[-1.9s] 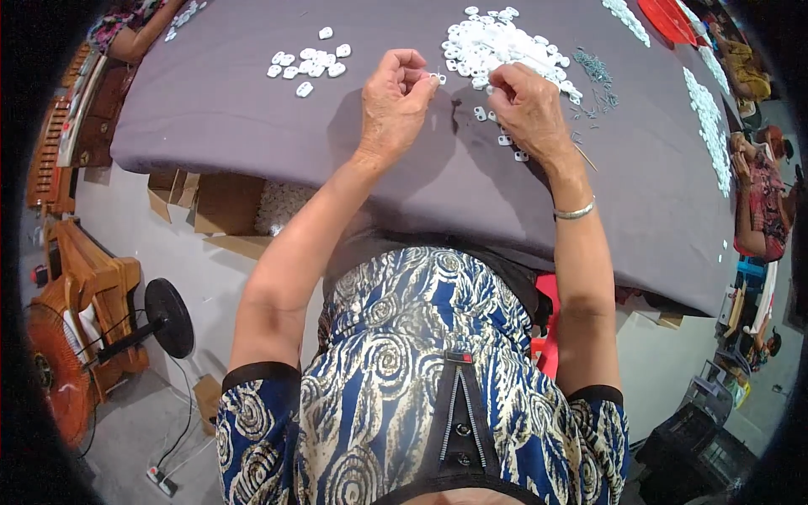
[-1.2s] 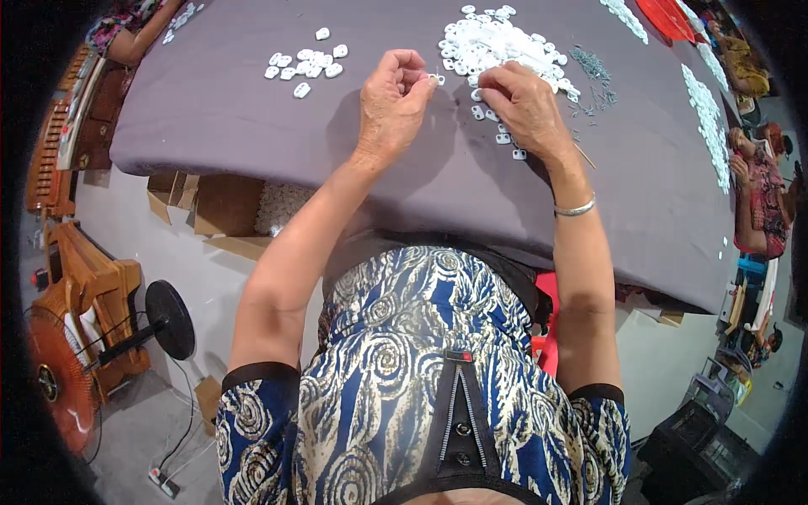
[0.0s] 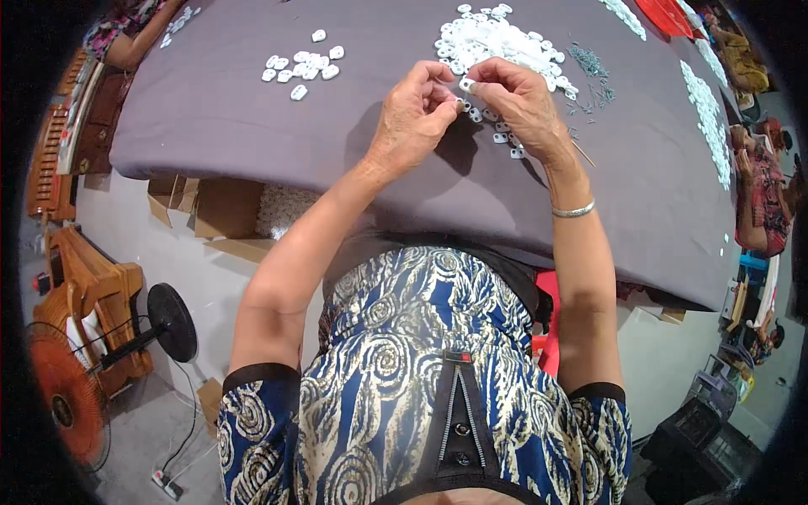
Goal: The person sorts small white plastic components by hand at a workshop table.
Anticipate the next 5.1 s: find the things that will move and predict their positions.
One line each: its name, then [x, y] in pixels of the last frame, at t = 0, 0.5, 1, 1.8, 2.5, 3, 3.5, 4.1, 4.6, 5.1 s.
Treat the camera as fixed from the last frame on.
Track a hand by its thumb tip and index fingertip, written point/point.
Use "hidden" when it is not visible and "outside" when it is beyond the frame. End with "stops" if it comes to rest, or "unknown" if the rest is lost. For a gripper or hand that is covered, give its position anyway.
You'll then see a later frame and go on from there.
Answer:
white oval plastic cover: [468, 85] [464, 90] [461, 94] [463, 93] [458, 98] [465, 98] [424, 116] [421, 110] [447, 87] hidden
left hand: [457, 105]/[451, 80] [458, 104]/[452, 79] [454, 101]/[448, 78] [457, 96]/[455, 76] [452, 98]/[456, 86] [434, 75]/[462, 71] [405, 79]/[451, 92] [404, 74]/[443, 88] [446, 87]/[448, 88] [321, 37]/[305, 34]
right hand: [476, 87]/[468, 84] [474, 92]/[467, 91] [469, 97]/[466, 95] [468, 108]/[463, 87] [453, 116]/[462, 96] [444, 116]/[469, 105] [414, 130]/[427, 118] [417, 127]/[429, 117] [445, 102]/[461, 98] [466, 83]/[489, 86]

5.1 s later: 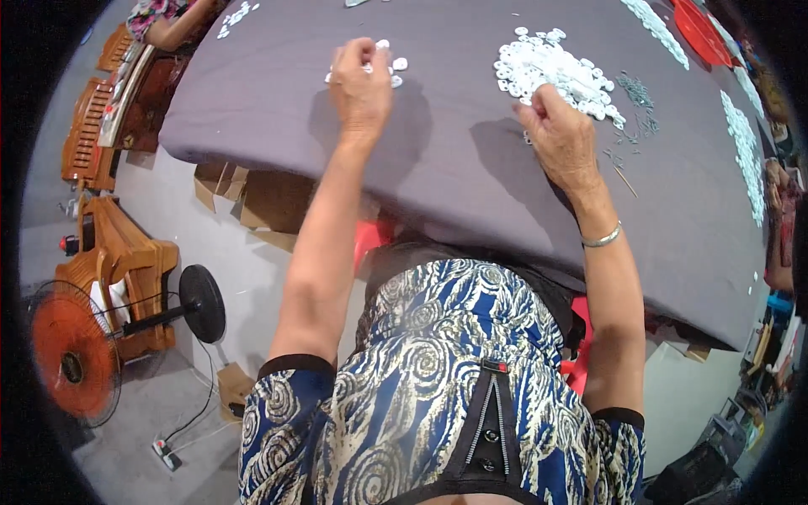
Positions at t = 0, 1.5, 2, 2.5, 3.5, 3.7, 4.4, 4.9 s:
white two-hole plastic plate: hidden [514, 134] [510, 117] [512, 111] [505, 115] [508, 118] [521, 124] [519, 122]
small metal pin: hidden hidden hidden hidden hidden [615, 161] [564, 118] [521, 111]
left hand: [385, 48]/[369, 43] [486, 111]/[487, 101] [498, 113]/[502, 98] [507, 114]/[504, 91] [504, 114]/[501, 95] [506, 118]/[504, 99] [519, 125]/[516, 104] [515, 123]/[513, 103]
right hand: [521, 106]/[543, 111] [541, 115]/[540, 109] [524, 123]/[525, 117] [523, 118]/[522, 116] [631, 154]/[633, 152] [620, 158]/[622, 155] [567, 120]/[572, 123] [529, 111]/[523, 114]

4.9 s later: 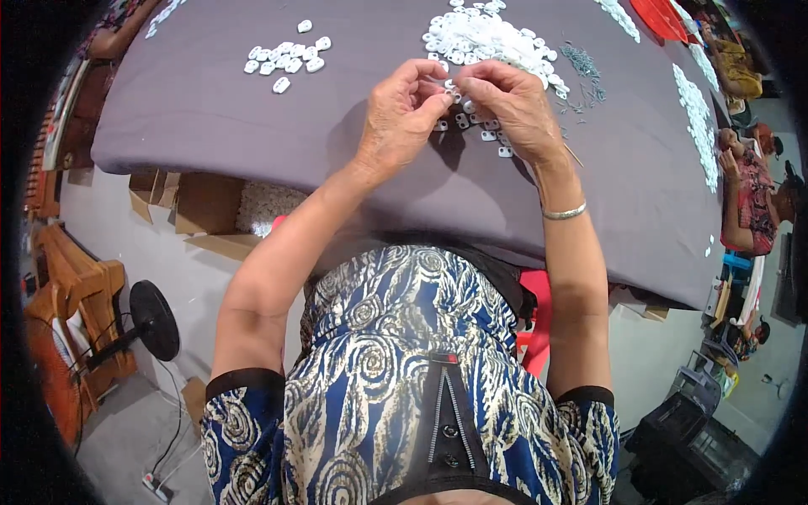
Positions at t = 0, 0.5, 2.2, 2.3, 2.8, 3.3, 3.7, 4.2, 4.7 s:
white two-hole plastic plate: [453, 96] [455, 97] [445, 92] [438, 85] [439, 85] [456, 102] stops
white oval plastic cover: [470, 106] [470, 106] [470, 106] [470, 106] [471, 106] [476, 86] [470, 87] [464, 90] [457, 98]
left hand: [448, 97]/[446, 75] [449, 98]/[447, 79] [442, 91]/[437, 69] [435, 86]/[429, 63] [436, 87]/[428, 65] [450, 102]/[446, 78] unknown
right hand: [464, 83]/[457, 86] [459, 79]/[456, 85] [477, 72]/[474, 77] [491, 78]/[488, 81] [475, 108]/[480, 101] [479, 87]/[476, 82] [477, 86]/[470, 82] [471, 87]/[466, 85] [467, 96]/[464, 95]

